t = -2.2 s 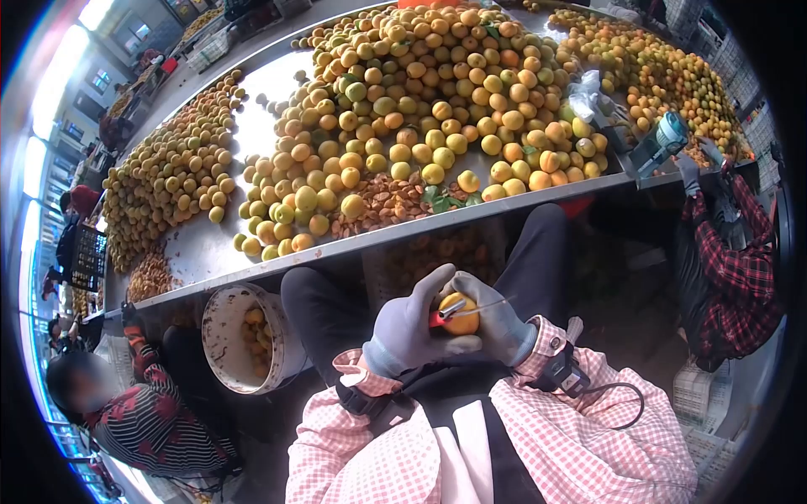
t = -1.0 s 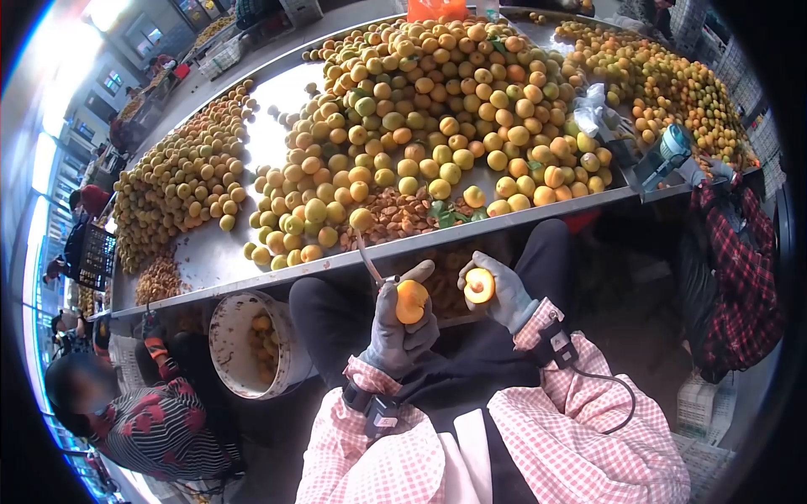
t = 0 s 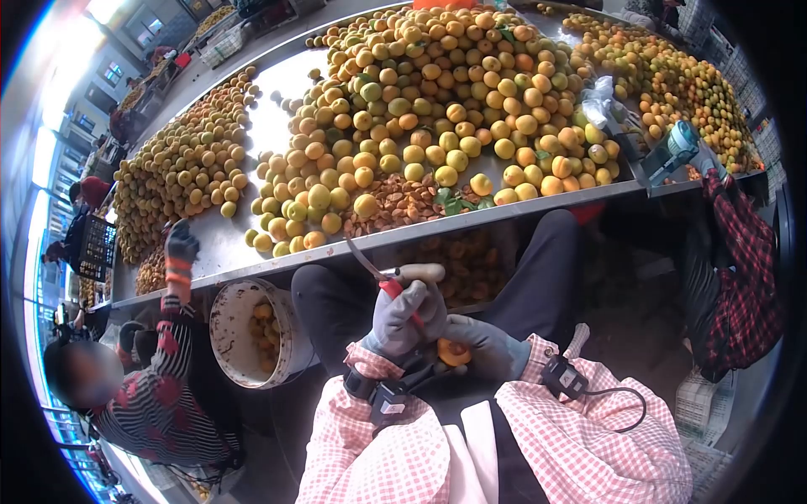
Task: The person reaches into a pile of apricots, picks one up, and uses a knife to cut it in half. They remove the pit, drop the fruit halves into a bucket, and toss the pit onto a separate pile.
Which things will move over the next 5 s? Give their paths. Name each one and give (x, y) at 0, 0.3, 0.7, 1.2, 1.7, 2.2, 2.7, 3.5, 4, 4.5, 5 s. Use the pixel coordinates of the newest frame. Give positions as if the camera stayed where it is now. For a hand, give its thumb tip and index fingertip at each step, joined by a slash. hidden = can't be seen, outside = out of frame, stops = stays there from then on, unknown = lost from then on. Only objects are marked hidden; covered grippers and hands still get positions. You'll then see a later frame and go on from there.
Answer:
red-handled curved knife: (383, 280) (382, 284) (370, 297) (367, 284) (365, 299) (366, 303) (354, 309) (376, 301) (389, 255) (339, 270) (338, 275)
orange-yellow apricot: (454, 350) (457, 341) (452, 339) (451, 339) (450, 343) (454, 341) (459, 340) (457, 339) (453, 313) (443, 307) (427, 258)
left hand: (413, 284)/(437, 266) (379, 259)/(400, 246) (389, 286)/(418, 286) (414, 297)/(418, 264) (388, 308)/(411, 299) (390, 303)/(418, 291) (366, 295)/(398, 290) (407, 287)/(430, 291) (412, 241)/(428, 248) (349, 256)/(368, 258) (347, 264)/(369, 267)
right hand: (444, 331)/(431, 338) (448, 316)/(442, 321) (454, 317)/(433, 328) (438, 357)/(431, 323) (437, 357)/(430, 328) (438, 360)/(432, 329) (440, 358)/(443, 320) (435, 356)/(437, 329) (438, 321)/(439, 300) (445, 293)/(432, 303) (424, 246)/(420, 243)

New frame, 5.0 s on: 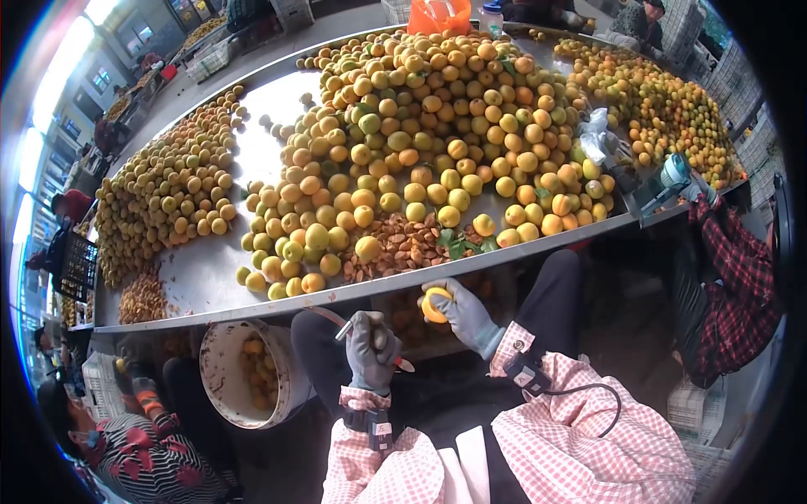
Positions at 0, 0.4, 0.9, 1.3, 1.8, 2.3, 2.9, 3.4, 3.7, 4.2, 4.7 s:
red-handled curved knife: (348, 326) (357, 318) (357, 320) (368, 315) (389, 311) (438, 324) (465, 344) (463, 340) (460, 334) (476, 320) (440, 327)
yellow apricot: hidden hidden hidden hidden (453, 157) (460, 323) (491, 349) (485, 349) (482, 340) (495, 337) (502, 323)
pitted yellow apricot half: (368, 248) (365, 247) (426, 255) stops
left hand: (357, 315)/(379, 318) (372, 309)/(390, 315) (372, 315)/(379, 319) (386, 308)/(398, 316) (412, 308)/(417, 315) (443, 338)/(431, 324) (464, 359)/(459, 342) (449, 352)/(448, 343) (450, 348)/(446, 334) (482, 347)/(481, 320) (446, 345)/(439, 325)
right hand: (433, 294)/(428, 289) (376, 253)/(370, 228) (313, 272)/(296, 264) (405, 202)/(400, 189) (467, 150)/(453, 146) (442, 329)/(438, 308) (481, 368)/(474, 334) (466, 372)/(471, 347) (470, 349)/(471, 333) (507, 316)/(483, 327) (531, 299)/(492, 303)

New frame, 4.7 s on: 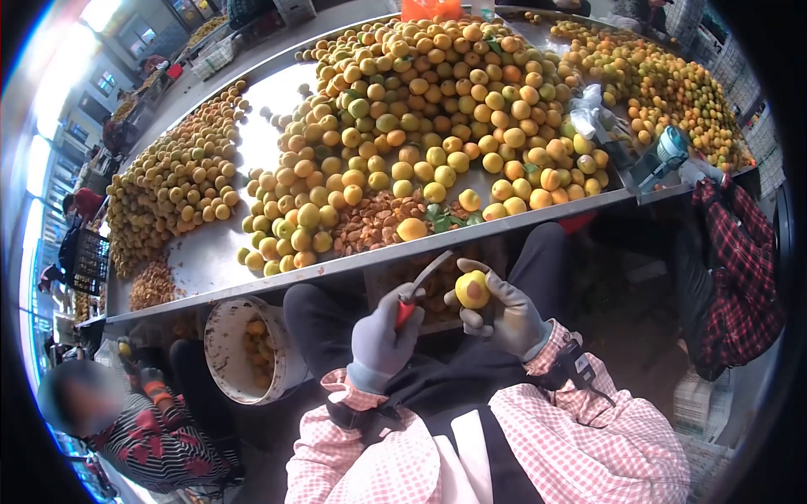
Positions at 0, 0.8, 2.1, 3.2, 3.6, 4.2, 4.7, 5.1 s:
red-handled curved knife: (411, 294) (414, 328) hidden (421, 328) (425, 332) (425, 320) (429, 313) (430, 311)
yellow apricot: (473, 290) (439, 306) (442, 321) (474, 298) (469, 307) (465, 303) (465, 297) (460, 297)
small apricot slice: hidden hidden (433, 229) (451, 215) stops
left hand: (417, 312)/(410, 291) (406, 336)/(398, 308) (375, 286)/(371, 277) (418, 340)/(412, 324) (416, 341)/(412, 322) (411, 338)/(410, 310) (414, 330)/(414, 304) (417, 324)/(415, 303)
right hand: (502, 266)/(463, 270) (438, 323)/(433, 286) (459, 343)/(433, 299) (481, 313)/(462, 276) (487, 312)/(452, 282) (482, 305)/(454, 279) (479, 300)/(456, 274) (473, 304)/(451, 273)

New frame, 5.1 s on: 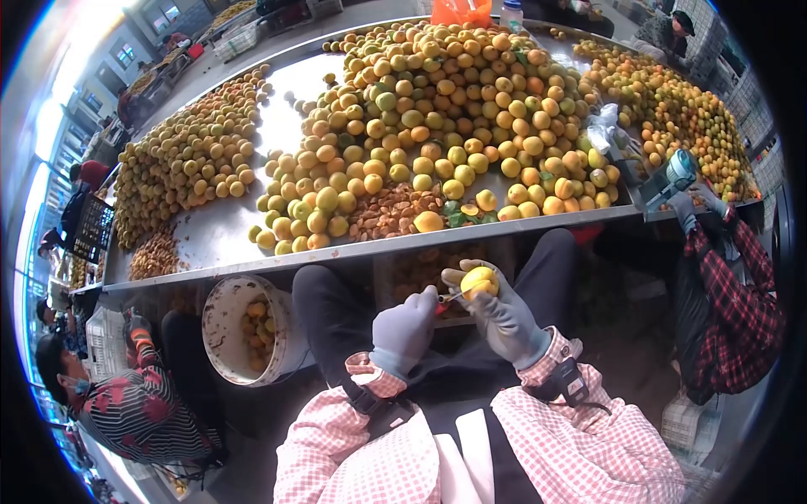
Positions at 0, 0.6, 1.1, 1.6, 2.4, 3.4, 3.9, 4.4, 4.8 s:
red-handled curved knife: (444, 300) (453, 298) (428, 304) (431, 280) (427, 310) (447, 332) (448, 340) (444, 331) (410, 298)
yellow apricot: (479, 283) (476, 284) (488, 268) (468, 309) (451, 335) (478, 323) (469, 330) (463, 321) (477, 292)
left hand: (430, 312)/(431, 290) (440, 314)/(437, 305) (437, 328)/(429, 316) (464, 311)/(446, 275) (453, 348)/(450, 300) (451, 348)/(445, 324) (443, 357)/(444, 327) (442, 342)/(443, 316) (438, 319)/(433, 305)
right hand: (493, 290)/(471, 262) (494, 280)/(468, 269) (508, 264)/(491, 258) (466, 322)/(471, 280) (443, 362)/(457, 319) (460, 350)/(464, 305) (452, 359)/(460, 310) (446, 341)/(457, 301) (479, 301)/(468, 285)

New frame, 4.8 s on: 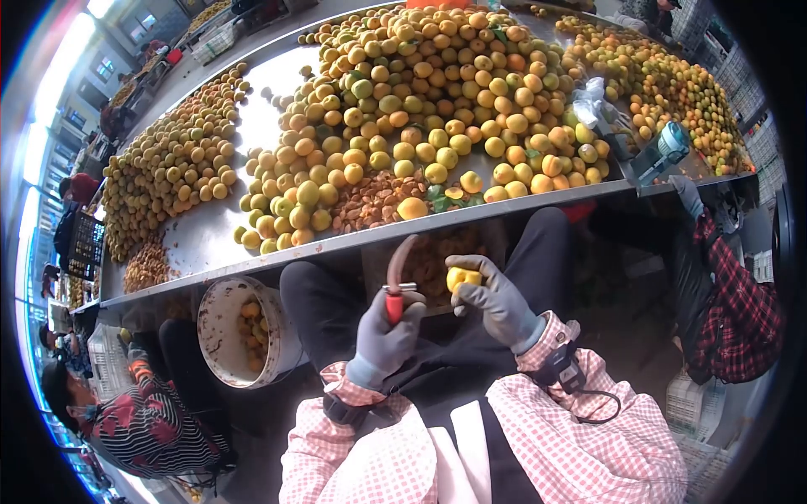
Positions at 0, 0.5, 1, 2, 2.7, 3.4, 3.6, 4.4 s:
red-handled curved knife: (393, 290) (436, 290) (450, 325) (429, 273) (410, 256) (445, 298) (416, 285) (387, 256)
yellow apricot: (463, 280) (456, 304) (461, 311) (455, 271) (452, 276) (461, 285) (461, 292) (467, 271)
left hand: (424, 311)/(418, 296) (465, 330)/(436, 274) (460, 327)/(460, 285) (458, 276)/(441, 236) (440, 252)/(455, 242) (474, 301)/(470, 253) (463, 278)/(464, 252) (414, 253)/(437, 251)
right hand: (465, 290)/(453, 273) (465, 272)/(449, 282) (450, 298)/(448, 291) (458, 249)/(447, 247) (455, 258)/(471, 238) (461, 268)/(459, 263) (460, 264)/(455, 250) (480, 233)/(463, 253)

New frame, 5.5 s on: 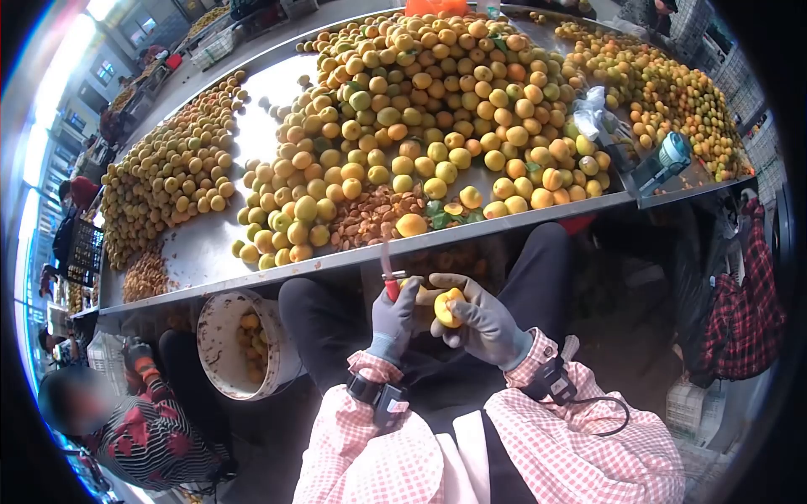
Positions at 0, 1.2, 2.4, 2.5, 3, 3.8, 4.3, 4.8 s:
red-handled curved knife: (390, 278) (370, 300) (381, 316) (375, 315) (386, 295) (335, 291) (352, 286) (369, 287)
yellow apricot: (450, 307) (447, 351) (453, 351) (456, 350) (453, 338) hidden hidden hidden
pitted yellow apricot half: (411, 226) (411, 226) (411, 226) (411, 226) (411, 226) (411, 226) (414, 201) hidden
left hand: (411, 281)/(412, 277) (393, 293)/(416, 276) (407, 300)/(431, 296) (405, 301)/(430, 295) (411, 278)/(429, 275) (352, 282)/(368, 281) (372, 280)/(384, 282) (390, 285)/(400, 289)
right hand: (460, 299)/(436, 285) (435, 366)/(429, 344) (440, 370)/(436, 338) (438, 369)/(440, 330) (443, 350)/(438, 321) (424, 268)/(425, 247) (425, 196)/(411, 190) (443, 279)/(444, 269)

